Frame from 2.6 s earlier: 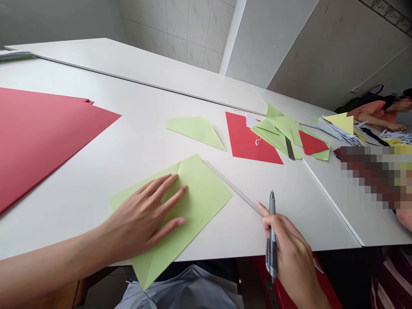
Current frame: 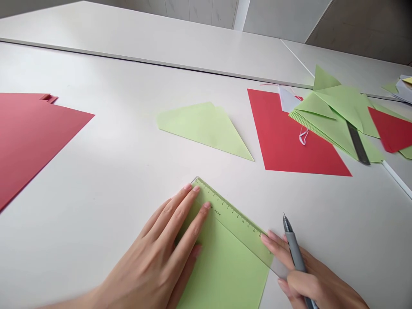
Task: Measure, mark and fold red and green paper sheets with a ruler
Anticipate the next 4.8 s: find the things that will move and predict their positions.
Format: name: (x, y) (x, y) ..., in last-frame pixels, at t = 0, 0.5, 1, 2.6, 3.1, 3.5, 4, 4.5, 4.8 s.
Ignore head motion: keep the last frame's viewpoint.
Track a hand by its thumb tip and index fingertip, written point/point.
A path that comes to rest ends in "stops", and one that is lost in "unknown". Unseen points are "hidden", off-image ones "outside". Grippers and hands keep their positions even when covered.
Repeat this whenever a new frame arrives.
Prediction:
clear plastic ruler: (245, 232) (250, 233) (255, 230) (251, 227) (251, 228) (251, 228) (262, 232) (260, 233) (265, 243)
gray and black pen: hidden (331, 300) outside outside outside outside outside outside (336, 292)
left hand: (191, 244)/(213, 208) (196, 242)/(218, 208) (197, 232)/(226, 209) unknown

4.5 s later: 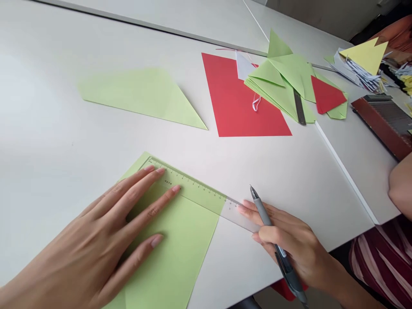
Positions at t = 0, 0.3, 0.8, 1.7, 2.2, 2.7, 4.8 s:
clear plastic ruler: (209, 199) (216, 206) (217, 206) (209, 199) (209, 199) (217, 204) (203, 206)
gray and black pen: (277, 244) (269, 228) (268, 226) (276, 244) (277, 244) (287, 240) (194, 135)
left hand: (149, 233)/(177, 194) (152, 239)/(174, 195) (151, 243)/(173, 196) unknown
right hand: (265, 235)/(261, 251) (267, 241)/(258, 249) (268, 243)/(256, 250) (265, 234)/(257, 250) (264, 235)/(259, 252) (271, 249)/(270, 253) (152, 152)/(166, 161)

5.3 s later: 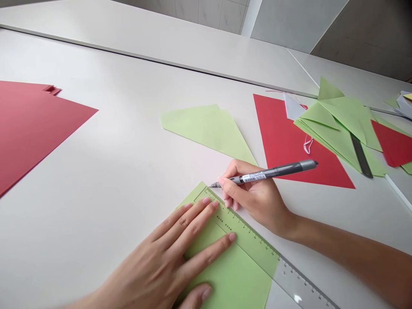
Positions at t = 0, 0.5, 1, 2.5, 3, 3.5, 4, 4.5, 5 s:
creased green paper sheet: (209, 270) (209, 270) (209, 270) (220, 276) (232, 253) (231, 251) (231, 251) (231, 251) (213, 245)
clear plastic ruler: (265, 256) (280, 275) (283, 282) (245, 284) outside outside (197, 307) (194, 306) (203, 301)
gray and black pen: (265, 173) outside outside outside (242, 231) (243, 227) (244, 229) (244, 228) outside
left hand: (212, 276)/(219, 241) (207, 286)/(239, 245) (204, 271)/(214, 222) (216, 291)/(233, 245) outside outside/(204, 298) outside/(195, 307) outside/(194, 299) outside/(190, 255)
right hand: (219, 180)/(231, 192) (290, 297)/(285, 272) outside outside (223, 220)/(226, 225) (224, 213)/(229, 218) (225, 213)/(231, 219) (226, 214)/(231, 219) outside/(229, 292)

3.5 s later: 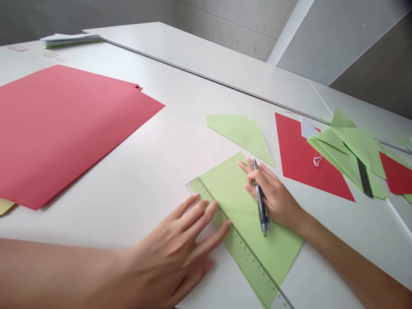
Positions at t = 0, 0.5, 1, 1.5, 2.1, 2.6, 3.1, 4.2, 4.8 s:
creased green paper sheet: (248, 215) (248, 215) (248, 215) (239, 202) (244, 200) (247, 208) (246, 207) (233, 195) (233, 195)
clear plastic ruler: (237, 245) (224, 238) (222, 236) (230, 232) (229, 238) (258, 263) (249, 254) (238, 243) (228, 234)
gray and black pen: (260, 197) (261, 198) (261, 198) (271, 251) outside outside (254, 210) (256, 212) outside
left hand: (208, 258)/(233, 226) (196, 264)/(228, 229) (198, 257)/(227, 226) (207, 233)/(224, 203) (217, 239)/(225, 188) (211, 257)/(225, 211) (201, 279)/(225, 224) (198, 282)/(222, 230) (206, 265)/(224, 224)
right hand: (246, 187)/(250, 191) (247, 188)/(251, 192) (247, 189)/(251, 192) (241, 252)/(251, 225) outside (308, 294)/(318, 308) (235, 199)/(238, 201) (235, 208)/(240, 205) outside

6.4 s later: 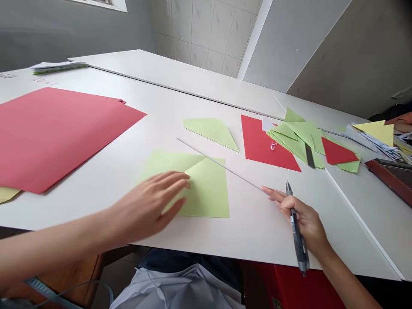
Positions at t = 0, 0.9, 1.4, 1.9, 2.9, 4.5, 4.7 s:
creased green paper sheet: (185, 183) (194, 175) (196, 167) (196, 167) (196, 167) (189, 161) (198, 162)
clear plastic ruler: (225, 167) (213, 227) (203, 214) (203, 212) (205, 218) hidden hidden
gray and black pen: (296, 228) (275, 276) (243, 265) (254, 269) (252, 273) hidden hidden
left hand: (179, 192)/(188, 184) (172, 186)/(176, 161) (167, 192)/(183, 171) (167, 195)/(184, 174) (167, 202)/(190, 187) (203, 160)/(183, 169) (198, 172)/(200, 168)
right hand: (281, 210)/(290, 221) (266, 274)/(264, 289) (239, 242)/(226, 253) (243, 251)/(235, 257) (244, 252)/(232, 257) unknown

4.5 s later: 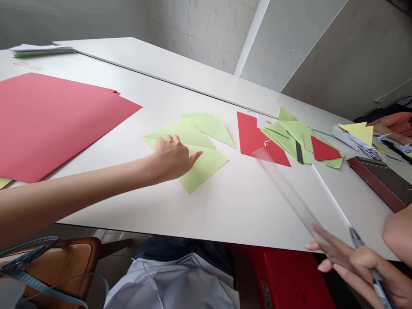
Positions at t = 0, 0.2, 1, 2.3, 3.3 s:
creased green paper sheet: (187, 154) (195, 156) (203, 216) (196, 204) (196, 204)
gray and black pen: hidden hidden (254, 219) (239, 196) (240, 197)
left hand: (200, 153)/(180, 162) (195, 165)/(197, 161) (182, 226)/(206, 222) (185, 224)/(202, 202) (186, 225)/(202, 200)

